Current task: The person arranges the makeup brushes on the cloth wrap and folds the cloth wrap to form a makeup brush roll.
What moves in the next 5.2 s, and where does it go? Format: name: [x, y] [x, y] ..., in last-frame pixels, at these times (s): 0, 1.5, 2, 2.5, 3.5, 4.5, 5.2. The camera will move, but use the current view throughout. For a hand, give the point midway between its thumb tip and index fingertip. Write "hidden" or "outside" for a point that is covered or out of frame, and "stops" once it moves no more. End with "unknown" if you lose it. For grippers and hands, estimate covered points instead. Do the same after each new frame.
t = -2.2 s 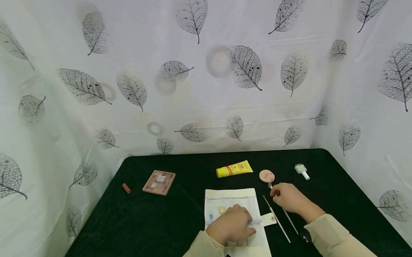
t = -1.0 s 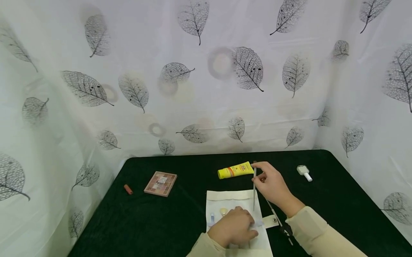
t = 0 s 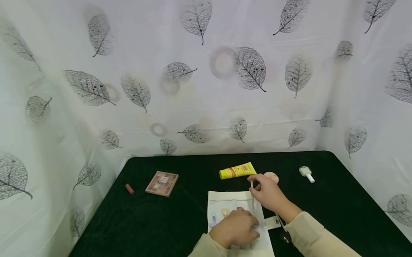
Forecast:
white makeup brush with gray bristles: [253, 202] [254, 213] [254, 217] [253, 215] [251, 210] stops
thin white makeup brush with dark tip: [281, 222] [281, 222] hidden hidden [284, 224] [283, 209] [261, 195]
right hand: [249, 185] [247, 198] [248, 204] [249, 211] [270, 210] [273, 196] [258, 179]

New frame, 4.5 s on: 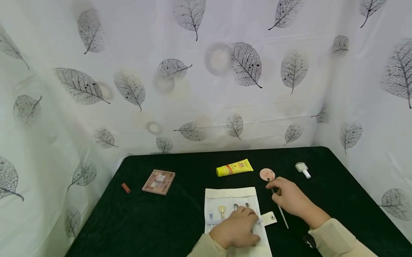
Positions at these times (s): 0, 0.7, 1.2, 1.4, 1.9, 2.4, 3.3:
thin white makeup brush with dark tip: [279, 206] [257, 192] [254, 192] [255, 195] [255, 198] [257, 206] [259, 227]
right hand: [270, 192] [255, 176] [251, 175] [251, 178] [251, 183] [249, 191] [252, 207]

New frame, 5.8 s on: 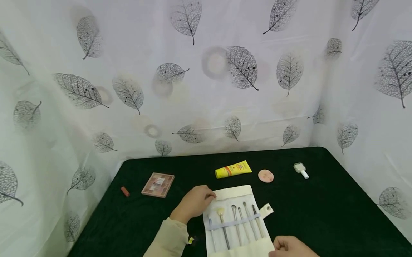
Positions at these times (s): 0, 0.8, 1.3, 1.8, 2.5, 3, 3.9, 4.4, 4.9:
cream cloth brush wrap: [237, 223] [251, 222] [252, 223] [251, 223] [250, 214] [250, 215] [250, 204] stops
white makeup brush with gray bristles: [250, 221] [248, 202] [247, 203] [248, 204] [247, 203] [247, 204] hidden hidden hidden
thin white makeup brush with dark tip: [258, 221] [250, 196] [249, 198] [249, 197] [249, 198] [248, 198] hidden hidden hidden
left hand: [215, 200] [220, 243] [224, 250] [230, 254] [228, 221] [233, 228] [243, 207] [250, 208] [247, 205]

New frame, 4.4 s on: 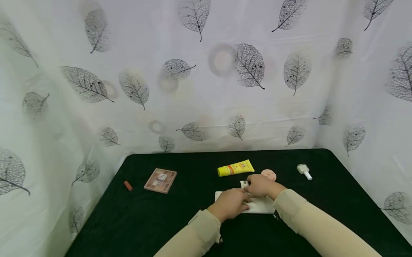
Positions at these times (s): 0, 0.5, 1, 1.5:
left hand: [251, 207] [249, 204] [244, 203] [244, 204]
right hand: [245, 188] [243, 191] [246, 197] [247, 204]

